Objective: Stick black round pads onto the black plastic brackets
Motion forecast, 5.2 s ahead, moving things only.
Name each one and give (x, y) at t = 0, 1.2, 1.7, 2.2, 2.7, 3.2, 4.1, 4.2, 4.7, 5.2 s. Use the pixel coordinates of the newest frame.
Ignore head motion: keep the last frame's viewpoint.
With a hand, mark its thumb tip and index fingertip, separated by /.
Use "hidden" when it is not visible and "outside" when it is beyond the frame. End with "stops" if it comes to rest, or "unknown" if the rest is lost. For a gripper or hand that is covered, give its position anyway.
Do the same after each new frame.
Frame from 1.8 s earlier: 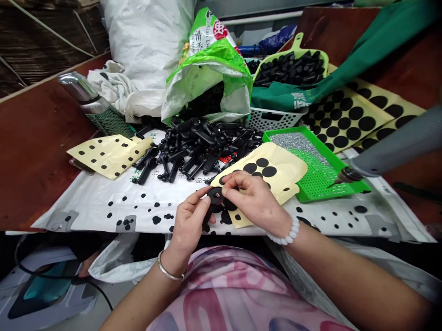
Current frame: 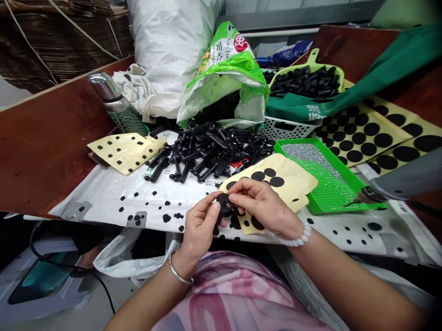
black plastic bracket with round pad: (222, 208) (215, 212) (146, 249) hidden hidden hidden hidden hidden hidden hidden
black round pad: (258, 222) (258, 222) (258, 222) (258, 222) (263, 222) (273, 224) (268, 233) (267, 233) (291, 217) (256, 218)
left hand: (218, 202)/(221, 194) (219, 213)/(221, 199) (147, 247)/(146, 240) (161, 244)/(158, 244) (255, 218)/(256, 227) (269, 217)/(269, 232) (267, 219)/(263, 234) (265, 219)/(262, 233) (270, 217)/(270, 238) (258, 208)/(256, 219)
right hand: (229, 196)/(230, 196) (222, 205)/(228, 205) (253, 192)/(251, 193) (272, 213)/(268, 208) (264, 225)/(260, 215) (284, 230)/(282, 214) (287, 236)/(280, 238) (287, 239)/(278, 240) (308, 224)/(306, 225) (276, 219)/(266, 225)

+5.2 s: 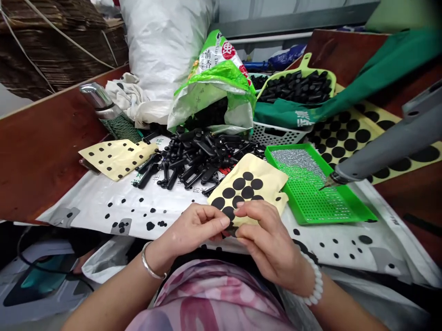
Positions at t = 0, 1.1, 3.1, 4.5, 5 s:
black plastic bracket: hidden hidden (154, 168) (203, 203) (202, 204)
black round pad: (231, 231) (285, 227) hidden (212, 198) (211, 198)
yellow backing sheet of black round pads: (249, 189) (242, 189) (240, 181) stops
left hand: (233, 220)/(232, 231) (248, 222)/(246, 227) (163, 166)/(162, 163) (212, 211)/(211, 187) (211, 207)/(212, 187)
right hand: (249, 233)/(239, 239) (300, 241)/(297, 239) unknown

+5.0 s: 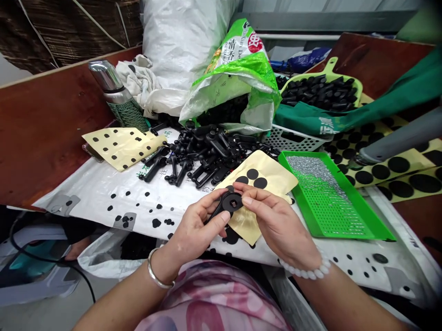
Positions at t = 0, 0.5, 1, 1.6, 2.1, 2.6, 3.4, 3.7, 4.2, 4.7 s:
black plastic bracket: (220, 208) (220, 208) (220, 206) (223, 212) (226, 211) (223, 225) hidden hidden hidden hidden
black round pad: (233, 202) (231, 202) (229, 202) (229, 202) (230, 207) (228, 214) hidden hidden hidden hidden
black round pad: (225, 213) (225, 213) (225, 213) (225, 213) (225, 213) (225, 213) (225, 213) (225, 213) (223, 213) (220, 221)
left hand: (233, 212)/(229, 190) (231, 210)/(228, 191) (228, 207)/(226, 192) (222, 206)/(225, 195) (227, 207)/(225, 195) (225, 211)/(226, 204) (150, 244)/(140, 242) (176, 251)/(176, 255) (211, 214)/(223, 203) (211, 217)/(222, 205)
right hand: (243, 198)/(241, 204) (241, 198)/(240, 204) (240, 198)/(239, 203) (240, 198)/(239, 202) (242, 201)/(247, 192) (236, 214)/(230, 207) (238, 209)/(234, 207) (228, 214)/(226, 209) (230, 209)/(226, 212) (232, 220)/(226, 222)

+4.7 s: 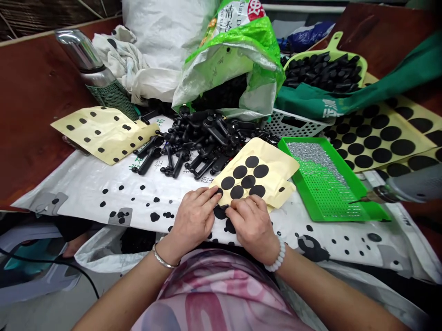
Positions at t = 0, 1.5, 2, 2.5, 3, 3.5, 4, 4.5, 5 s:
black plastic bracket: (148, 161) (148, 161) (148, 161) (148, 161) (148, 161) (150, 156) (178, 180) (204, 200) (205, 201)
black round pad: (221, 211) (225, 209) (225, 211) (234, 213) (227, 209) (232, 196) (220, 189) (215, 191) (215, 193)
left hand: (211, 208)/(222, 195) (221, 202)/(224, 203) (221, 198)/(220, 205) (226, 201)/(228, 194) (228, 205)/(222, 202) (158, 165)/(157, 153) (180, 188)/(179, 169) (208, 209)/(210, 181) (213, 205)/(213, 182)
right hand: (234, 210)/(227, 212) (232, 217)/(224, 214) (233, 220)/(223, 221) (244, 213)/(243, 216) (238, 207)/(237, 205) (243, 204)/(243, 203) (235, 186)/(234, 189) (227, 186)/(228, 192) (227, 189)/(227, 196)

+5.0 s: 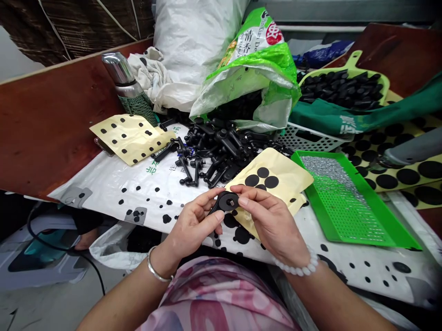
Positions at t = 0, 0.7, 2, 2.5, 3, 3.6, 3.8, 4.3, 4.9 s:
black plastic bracket: (218, 208) (220, 205) (224, 213) (224, 215) (226, 211) (226, 213) (225, 213) (227, 212) (233, 215)
black round pad: (229, 200) (227, 202) (238, 210) (237, 209) (237, 209) (237, 207) (235, 207) (235, 207) (238, 211)
left hand: (227, 212)/(226, 190) (227, 210)/(226, 193) (231, 221)/(231, 198) (230, 223)/(234, 198) (231, 212)/(232, 197) (236, 218)/(232, 196) (236, 217)/(232, 198) stops
right hand: (241, 198)/(240, 204) (238, 200)/(238, 205) (250, 205)/(250, 212) (247, 205)/(248, 210) (246, 206)/(247, 211) (248, 205)/(248, 210) (246, 204)/(246, 211) (248, 206)/(247, 210) (248, 196)/(246, 202)

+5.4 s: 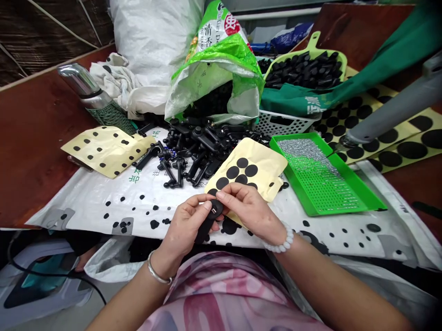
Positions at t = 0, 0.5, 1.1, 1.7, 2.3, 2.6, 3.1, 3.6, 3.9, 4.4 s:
black plastic bracket: (209, 220) (210, 223) (210, 223) (205, 215) (204, 215) (202, 219) (140, 258) (158, 224) (136, 225) hidden
black round pad: (215, 208) (216, 212) (217, 211) (205, 196) (199, 198) (201, 204) hidden hidden hidden hidden
left hand: (213, 201)/(214, 198) (215, 207)/(213, 200) (215, 207)/(213, 200) (200, 199)/(205, 189) (195, 194)/(198, 188) (197, 196)/(204, 192) (147, 234)/(146, 248) (175, 221)/(177, 224) (150, 201)/(159, 205) (148, 184)/(144, 177)
right hand: (216, 193)/(220, 202) (220, 203)/(216, 205) (222, 211)/(216, 202) (223, 202)/(221, 192) (212, 198)/(208, 195) (209, 196)/(207, 193) (237, 184)/(234, 183) (216, 194)/(218, 196) stops

